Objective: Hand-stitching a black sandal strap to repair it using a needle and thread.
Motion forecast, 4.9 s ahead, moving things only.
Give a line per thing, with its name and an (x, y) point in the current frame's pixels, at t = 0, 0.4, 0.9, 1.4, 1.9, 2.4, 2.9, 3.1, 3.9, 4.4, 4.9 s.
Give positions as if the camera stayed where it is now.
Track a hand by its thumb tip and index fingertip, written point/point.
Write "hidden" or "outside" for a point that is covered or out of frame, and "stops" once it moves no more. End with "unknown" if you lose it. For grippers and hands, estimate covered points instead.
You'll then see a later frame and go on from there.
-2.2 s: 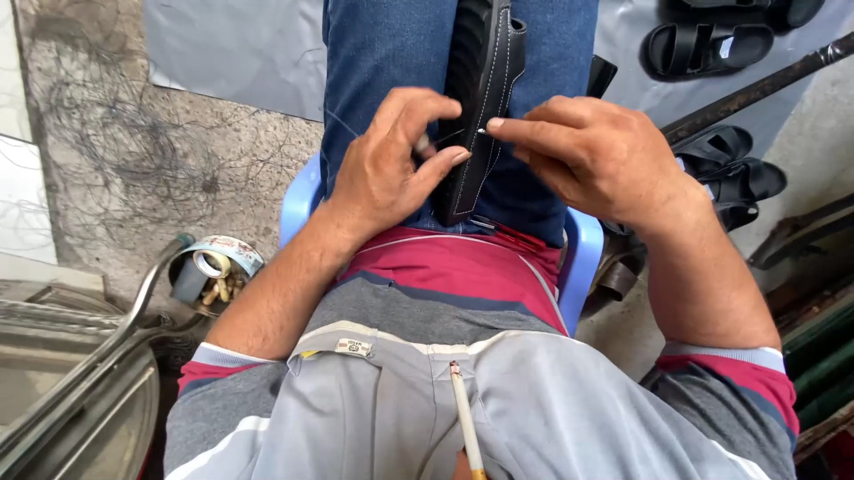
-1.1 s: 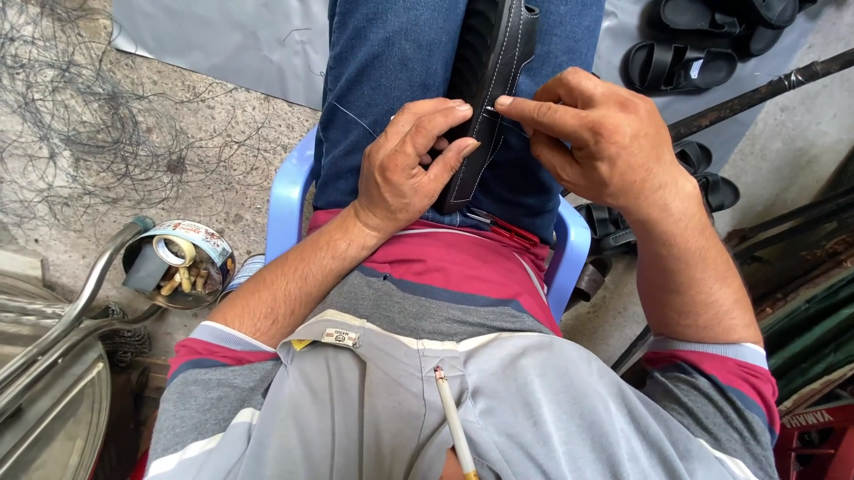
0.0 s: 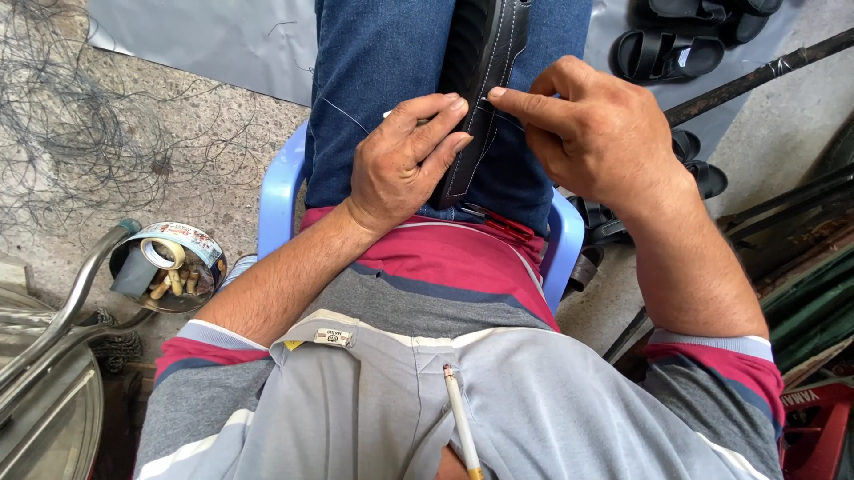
black sandal with white stitching: (482, 83) (483, 73) (485, 61) (488, 58) (481, 75) (486, 65) (484, 79) (481, 76) (491, 73) stops
stitching awl with hooked needle: (490, 100) (490, 99) (488, 96) (471, 89) (469, 89) (479, 87) (508, 105) (520, 113) (567, 142) (516, 116) hidden
thin sewing thread: (346, 115) (346, 115) (346, 115) (346, 115) (431, 127) (463, 98) (481, 99) (488, 99) (517, 100) (496, 102) (502, 132)
left hand: (463, 135)/(463, 105) (469, 133)/(469, 108) (471, 135)/(468, 105) (477, 134)/(473, 105) (389, 153)/(397, 147) (451, 108)/(458, 83) (437, 110)/(495, 31) (437, 107)/(501, 40) (499, 105)/(504, 93) (478, 137)/(482, 130) (477, 141)/(481, 134)
right hand: (536, 113)/(493, 93) (524, 111)/(494, 90) (513, 96)/(497, 92) (505, 92)/(495, 89) (504, 105)/(477, 82) (504, 112)/(499, 63) (512, 115)/(496, 69) (533, 135)/(499, 77) (535, 173)/(561, 66) (506, 109)/(517, 104) (607, 116)/(627, 143)

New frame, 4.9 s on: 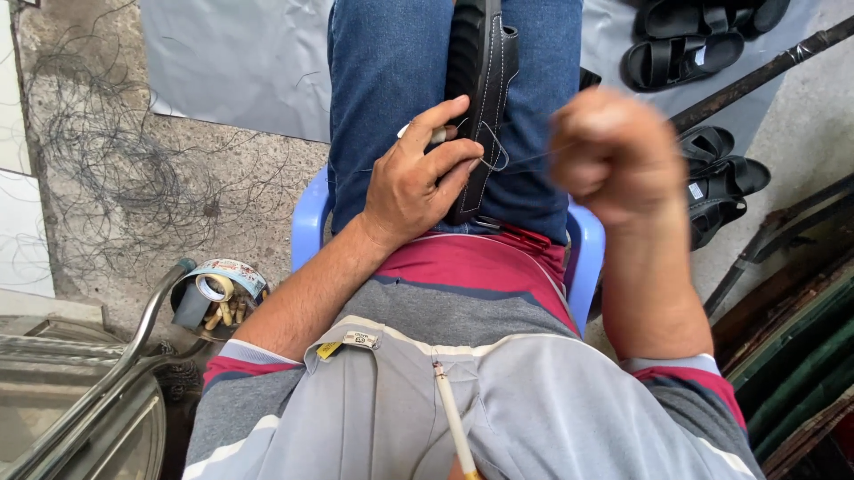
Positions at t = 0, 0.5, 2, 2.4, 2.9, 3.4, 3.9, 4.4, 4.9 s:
stitching awl with hooked needle: hidden hidden (523, 128) (504, 119) (492, 108) (493, 105) (492, 106) (487, 105) (481, 106)
thin sewing thread: (495, 149) (496, 135) (427, 123) (443, 120) (347, 108) stops
left hand: (474, 160)/(476, 153) (429, 143)/(436, 101) (371, 129)/(388, 144) (438, 131)/(436, 69) (467, 146)/(472, 76) (470, 145)/(473, 75) (481, 142)/(476, 65) (482, 143)/(475, 62) (508, 143)/(500, 53)
right hand: (586, 125)/(614, 147) (554, 108)/(568, 75) (521, 158)/(513, 124) (543, 132)/(505, 113) (537, 113)/(494, 101) (532, 113)/(493, 98) (528, 108)/(493, 96) (502, 97)/(489, 100) (523, 98)/(517, 96)

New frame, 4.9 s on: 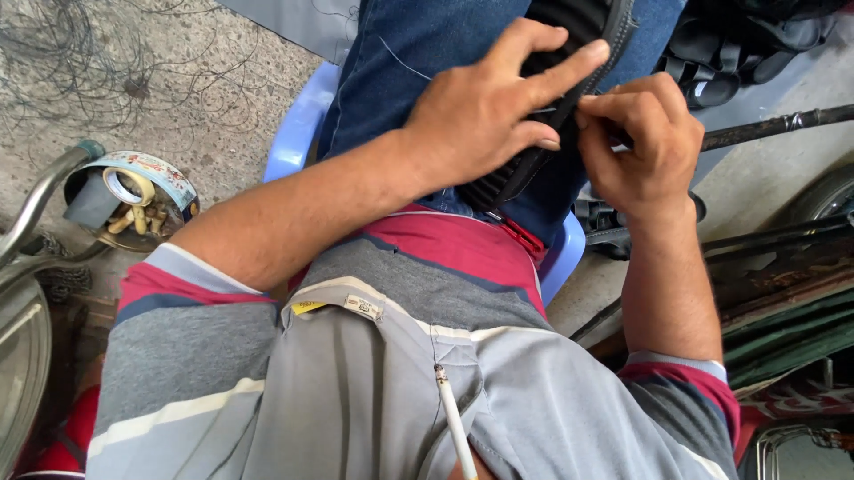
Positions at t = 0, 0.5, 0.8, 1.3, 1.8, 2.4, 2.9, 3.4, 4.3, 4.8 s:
black sandal with white stitching: (560, 91) (543, 94) (549, 99) (560, 106) (561, 111) (583, 117) (569, 115) stops
stitching awl with hooked needle: (554, 103) (551, 105) (550, 102) (551, 100) (640, 104) (629, 175) hidden hidden hidden (602, 138)
thin sewing thread: (403, 61) (503, 118) (514, 123) (549, 113) (603, 115) (600, 143) (566, 135) (574, 158) (553, 157) (579, 119)
left hand: (550, 144)/(595, 47) (473, 124)/(475, 116) (471, 145)/(470, 141) (534, 130)/(547, 87) (509, 110)/(591, 60) (578, 138)/(584, 127) (538, 162)/(545, 154) (530, 162)/(545, 155) (525, 232)/(530, 255) (533, 165)/(564, 92)
right hand: (591, 104)/(590, 102) (575, 123)/(568, 99) (576, 121)/(562, 106) (565, 125)/(565, 102) (672, 134)/(672, 80) (580, 179)/(641, 90) (573, 142)/(582, 130) (606, 194)/(603, 200) (598, 111)/(607, 108) (599, 124)/(602, 111)

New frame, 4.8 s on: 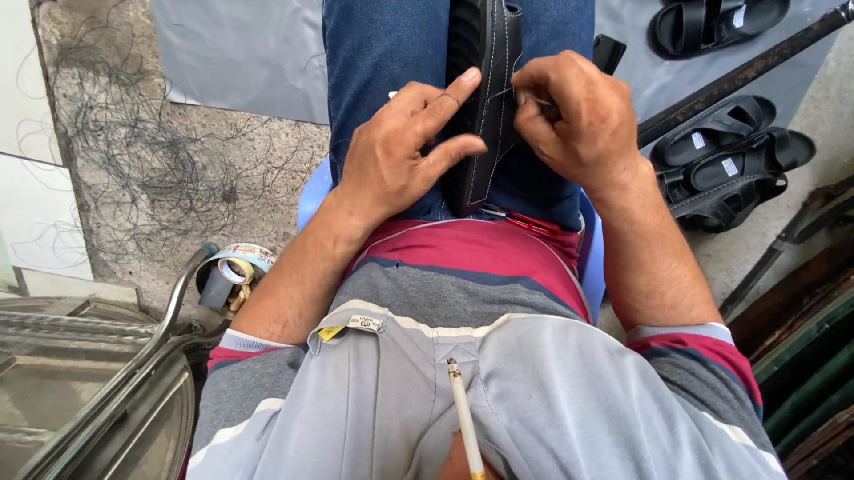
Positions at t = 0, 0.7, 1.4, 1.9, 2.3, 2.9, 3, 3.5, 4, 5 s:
stitching awl with hooked needle: (536, 103) (520, 95) (502, 87) (500, 84) (498, 89) (499, 88) (500, 90) (486, 92) (477, 88) (577, 54)
thin sewing thread: (499, 93) (358, 97) (358, 97) (358, 97) hidden hidden hidden (446, 126) (447, 99) (533, 70)
left hand: (480, 147)/(471, 76) (297, 61)/(295, 52) (476, 124)/(476, 43) (481, 123)/(477, 36) (485, 126)/(483, 36) (506, 124)/(500, 33) (507, 129)/(500, 33) (397, 156)/(402, 160) (433, 110)/(417, 65) (423, 113)/(482, 45)
right hand: (532, 92)/(522, 79) (560, 112)/(539, 64) (547, 92)/(502, 79) (539, 101)/(504, 76) (538, 92)/(503, 78) (532, 87)/(518, 85) (537, 89)/(523, 84) (527, 104)/(494, 94) (514, 102)/(493, 61) (633, 85)/(582, 46)

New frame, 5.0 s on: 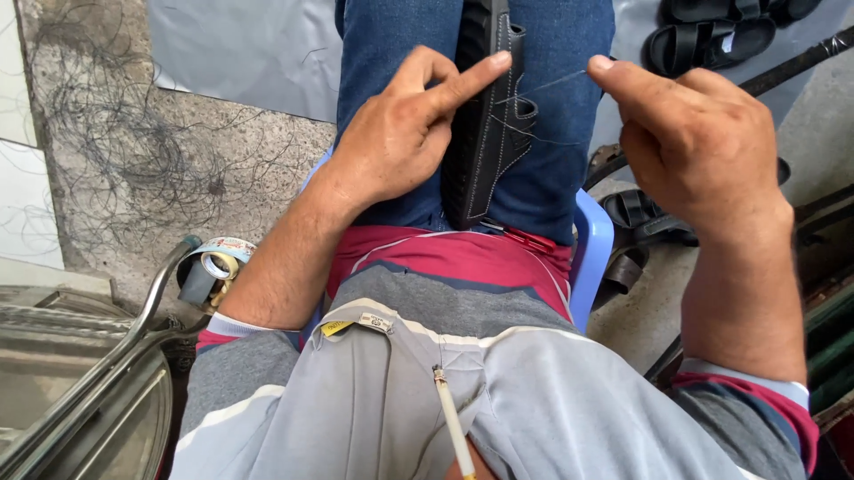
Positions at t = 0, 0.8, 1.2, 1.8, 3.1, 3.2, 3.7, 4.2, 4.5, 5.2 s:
stitching awl with hooked needle: (591, 72) (573, 126) hidden hidden hidden hidden (561, 122) (507, 102) stops
thin sewing thread: (550, 85) (512, 112) (506, 136) (564, 109) (455, 111) (456, 112) (415, 118) (462, 114) (462, 114) hidden
left hand: (435, 119)/(501, 57) (496, 103)/(501, 95) (489, 163)/(491, 154) (472, 164)/(478, 162) (467, 141)/(471, 88) (459, 138)/(475, 92) (295, 55)/(312, 98) (476, 133)/(482, 61) (474, 133)/(479, 61) (496, 137)/(499, 43)
right hand: (643, 106)/(598, 65) (533, 108)/(527, 102) (513, 134)/(526, 124) (729, 31)/(751, 36) (502, 92)/(510, 84) (502, 91)/(511, 84) (570, 149)/(566, 91) (549, 109)/(510, 92) stops

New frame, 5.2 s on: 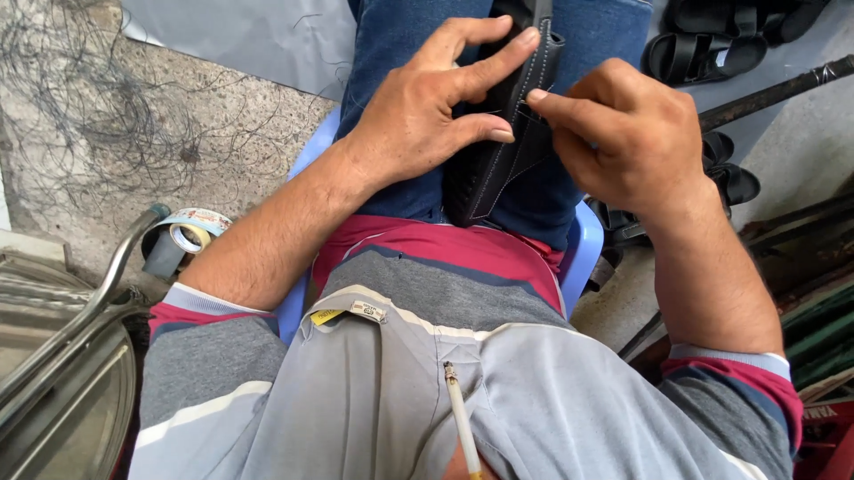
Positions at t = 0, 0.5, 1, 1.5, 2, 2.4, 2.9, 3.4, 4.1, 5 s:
black sandal with white stitching: (508, 104) (520, 97) (512, 98) (514, 108) (516, 108) (524, 110) (527, 106) (516, 106) stops
stitching awl with hooked needle: (528, 103) (524, 98) (533, 104) (534, 107) (576, 101) (613, 96) (598, 140) hidden hidden hidden
thin sewing thread: hidden hidden (484, 124) (506, 111) (553, 101) (616, 126) (544, 121) (530, 131) (532, 130) (491, 99)
left hand: (511, 137)/(531, 41) (528, 139)/(546, 38) (442, 137)/(439, 138) (489, 115)/(486, 65) (494, 110)/(551, 54) (560, 140)/(578, 81) (529, 110)/(537, 103) (512, 157)/(513, 148) (461, 126)/(482, 93) (479, 124)/(514, 82)
right hand: (568, 109)/(532, 97) (553, 95)/(549, 99) (558, 107)/(550, 89) (565, 110)/(550, 85) (612, 129)/(577, 81) (653, 118)/(631, 79) (564, 126)/(554, 126) (537, 143)/(541, 136) (559, 94)/(566, 88) (555, 79)/(557, 69)

